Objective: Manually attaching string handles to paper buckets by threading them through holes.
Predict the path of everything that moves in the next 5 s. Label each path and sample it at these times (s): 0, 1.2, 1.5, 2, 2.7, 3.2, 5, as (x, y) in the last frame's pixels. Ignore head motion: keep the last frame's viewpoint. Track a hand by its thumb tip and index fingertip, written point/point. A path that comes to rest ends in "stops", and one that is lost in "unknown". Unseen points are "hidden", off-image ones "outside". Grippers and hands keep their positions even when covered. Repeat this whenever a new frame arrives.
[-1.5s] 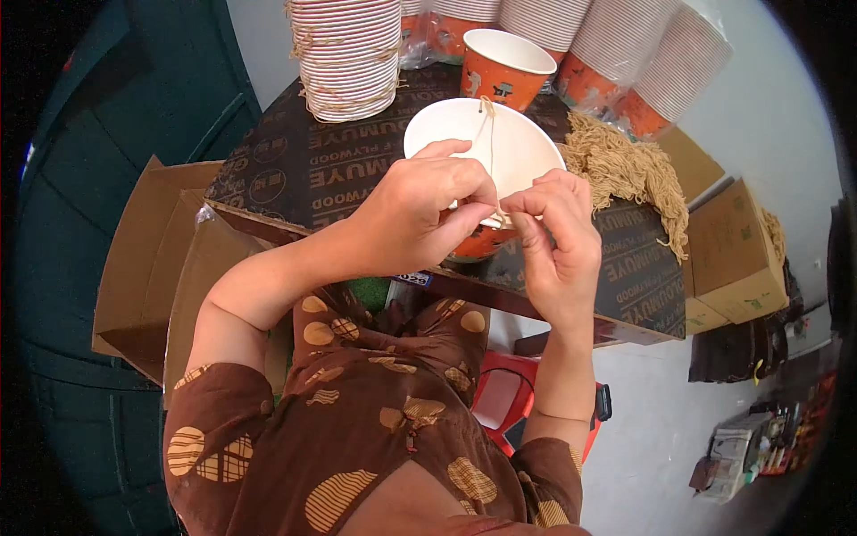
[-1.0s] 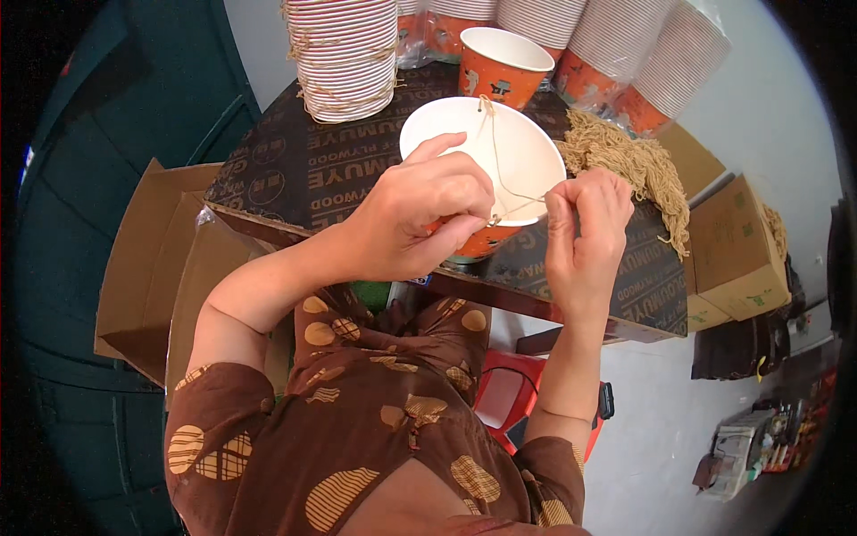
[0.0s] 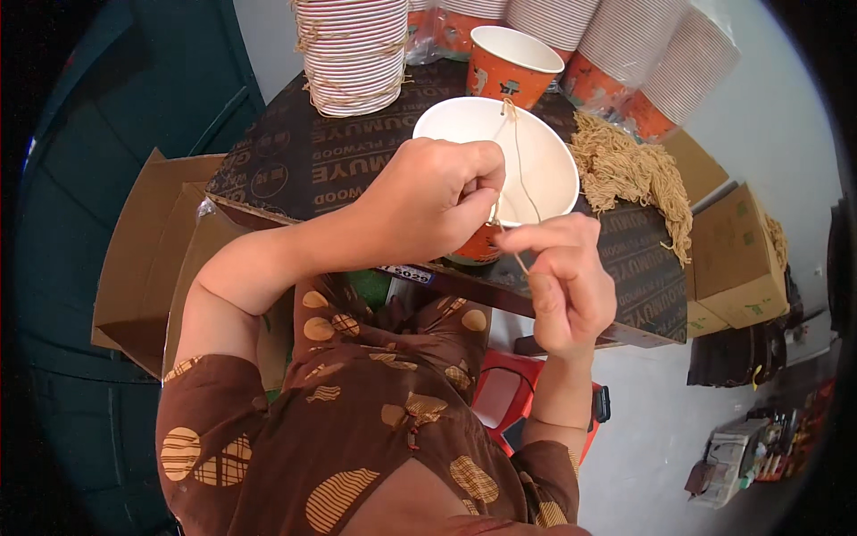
orange paper bucket: (495, 174) (388, 155) (173, 84) outside outside outside hidden
tan string handle: (526, 190) (434, 57) hidden hidden hidden hidden hidden
left hand: (482, 195)/(481, 195) (323, 136)/(316, 147) (129, 128)/(143, 119) unknown
right hand: (524, 265)/(534, 274) (599, 173)/(599, 177) (591, 175)/(591, 177) (575, 188)/(575, 190) (564, 190)/(565, 194) (567, 193)/(566, 196) (554, 199)/(552, 201)

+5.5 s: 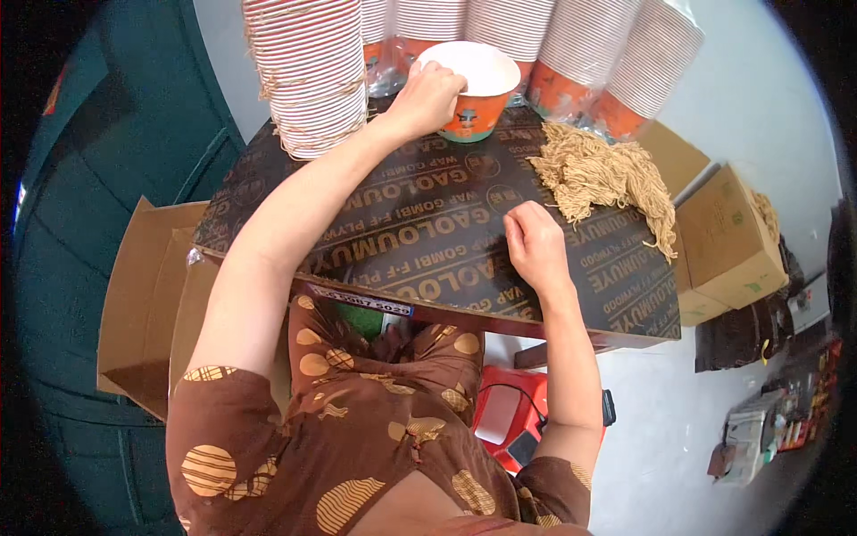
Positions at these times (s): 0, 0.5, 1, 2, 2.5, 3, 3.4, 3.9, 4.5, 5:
orange paper bucket: (469, 91) (441, 107) (437, 107) (424, 104) (434, 114) (442, 130) (444, 131) stops
tan string handle: hidden hidden hidden (527, 183) (479, 179) (505, 171) (504, 165) (484, 181) (479, 183) (490, 180)
left hand: (450, 91)/(458, 88) (454, 115)/(456, 97) (375, 90)/(395, 82) (410, 106)/(413, 101) (417, 100)/(424, 88) (458, 136)/(463, 125) (454, 137)/(464, 125) (472, 151)/(447, 155) (478, 155)/(460, 164) (475, 160)/(467, 166)
right hand: (509, 218)/(514, 222) (506, 217)/(510, 215) (580, 207)/(580, 204) (500, 196)/(501, 189) (485, 180)/(478, 172) (509, 163)/(502, 150) (505, 167)/(504, 158) (489, 186)/(494, 174) (483, 190)/(484, 181) (500, 178)/(498, 165)

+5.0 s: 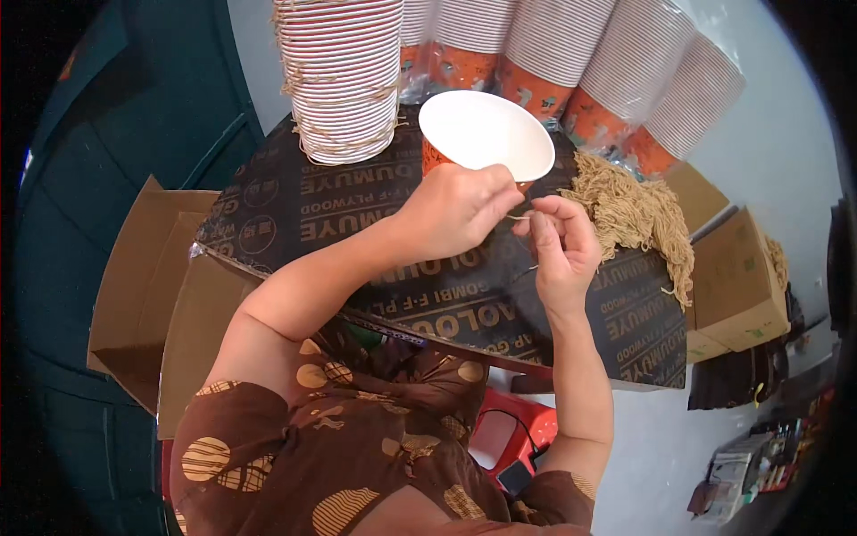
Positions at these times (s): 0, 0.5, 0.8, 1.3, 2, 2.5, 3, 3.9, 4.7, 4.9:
orange paper bucket: (483, 150) (483, 150) (483, 150) (483, 150) (485, 162) (490, 169) (491, 171) (492, 178) (481, 184) (480, 184)
tan string handle: (524, 218) (527, 219) (522, 224) (528, 215) (541, 212) (542, 221) (534, 226) (535, 225) (532, 214) (529, 204)
left hand: (512, 196)/(501, 199) (519, 212)/(503, 218) (512, 193)/(501, 207) (511, 211)/(505, 215) (445, 165)/(464, 146) (463, 181)/(469, 179) (459, 184)/(461, 179) (491, 152)/(500, 155) (524, 191)/(515, 190) (520, 173)/(514, 174)
right hand: (535, 217)/(534, 202) (539, 219)/(537, 204) (534, 216)/(529, 202) (537, 213)/(533, 201) (542, 206)/(542, 221) (542, 211)/(544, 226) (536, 212)/(537, 227) stops

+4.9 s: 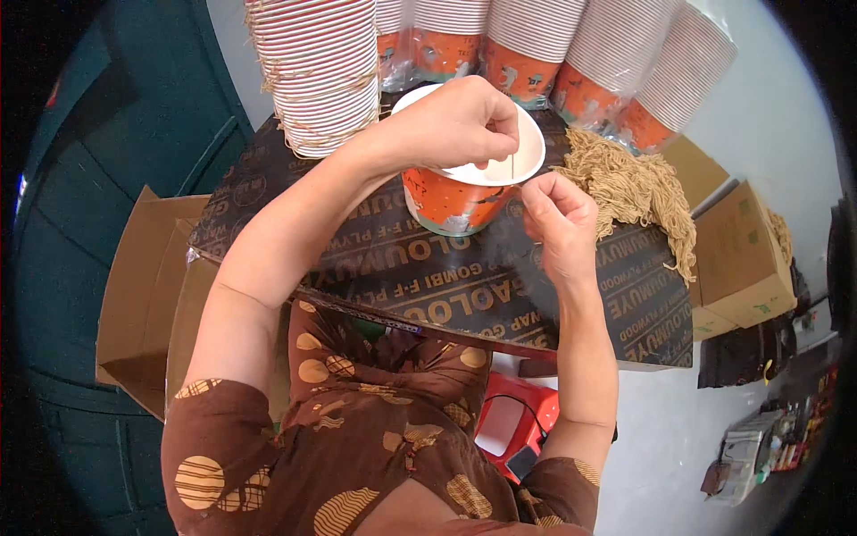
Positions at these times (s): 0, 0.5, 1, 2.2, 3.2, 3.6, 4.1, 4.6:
orange paper bucket: (465, 163) (463, 174) (461, 173) (484, 167) (465, 187) (462, 190) (458, 193) (298, 338)
tan string handle: (517, 181) (515, 200) (507, 204) (541, 187) (535, 234) (530, 226) (516, 247) (496, 355)
left hand: (505, 150)/(500, 152) (512, 175)/(511, 178) (518, 175)/(510, 179) (537, 196)/(537, 201) (510, 211)/(541, 197) (512, 222)/(538, 214) (484, 253)/(501, 226) (358, 437)/(373, 408)
right hand: (527, 187)/(523, 201) (515, 203)/(520, 205) (509, 212)/(517, 216) (550, 176)/(552, 174) (544, 239)/(544, 217) (529, 236)/(527, 227) (531, 252)/(527, 248) (401, 422)/(393, 422)

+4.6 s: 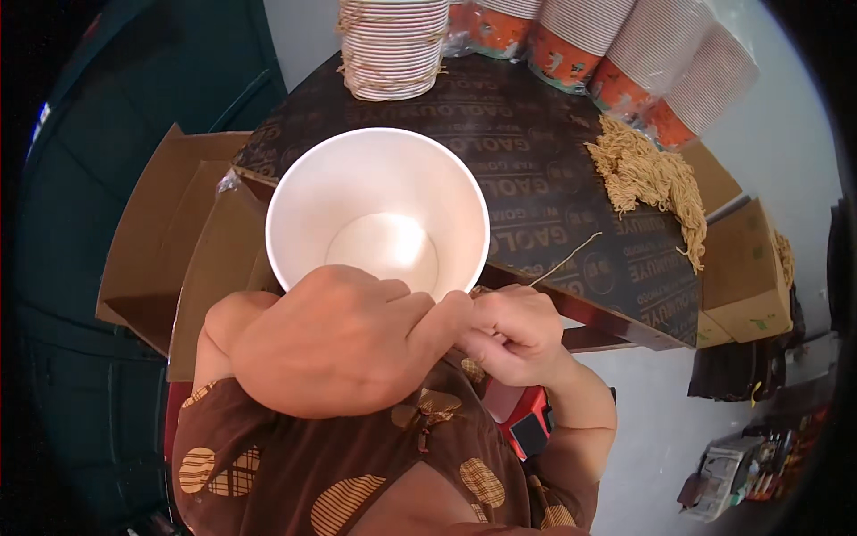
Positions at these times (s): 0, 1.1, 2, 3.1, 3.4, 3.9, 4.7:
orange paper bucket: (379, 228) (422, 324) (425, 327) stops
tan string handle: (556, 268) (542, 281) (540, 285) (548, 280) (545, 282) (540, 288) (534, 287)
left hand: (420, 342)/(447, 304) (458, 296)/(459, 295) (472, 305)/(466, 306) (474, 324)/(466, 317) (475, 320)/(466, 320) (469, 306)/(467, 318) (470, 305)/(465, 318)
right hand: (457, 335)/(453, 331) (469, 282)/(466, 282) (486, 307)/(489, 304) (471, 298)/(476, 293) (469, 290)/(473, 285) (492, 308)/(492, 300) (478, 313)/(482, 307)

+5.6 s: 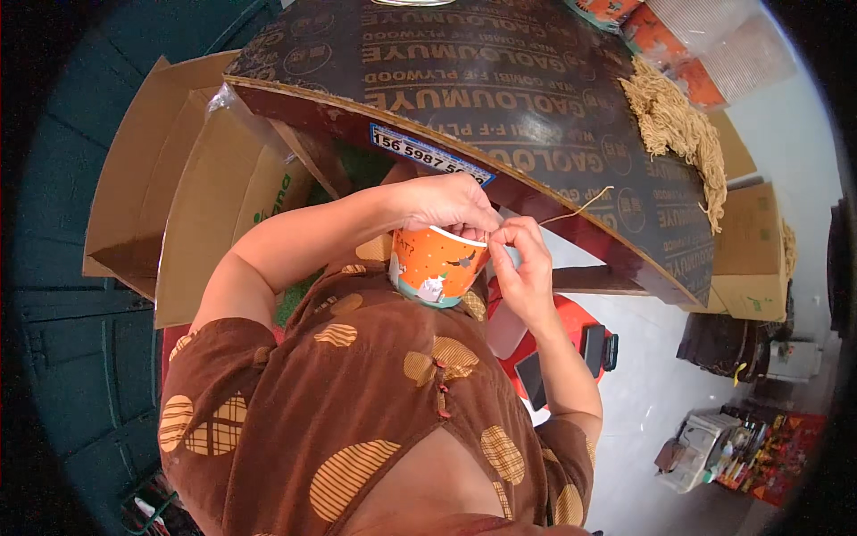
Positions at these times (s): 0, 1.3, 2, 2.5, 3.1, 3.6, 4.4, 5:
left hand: (496, 229)/(485, 239) (498, 229)/(485, 239) (491, 236)/(483, 242) (484, 236)/(481, 240) (499, 231)/(488, 239) (487, 223)/(482, 226) (486, 244)/(483, 243) (495, 243)/(484, 244)

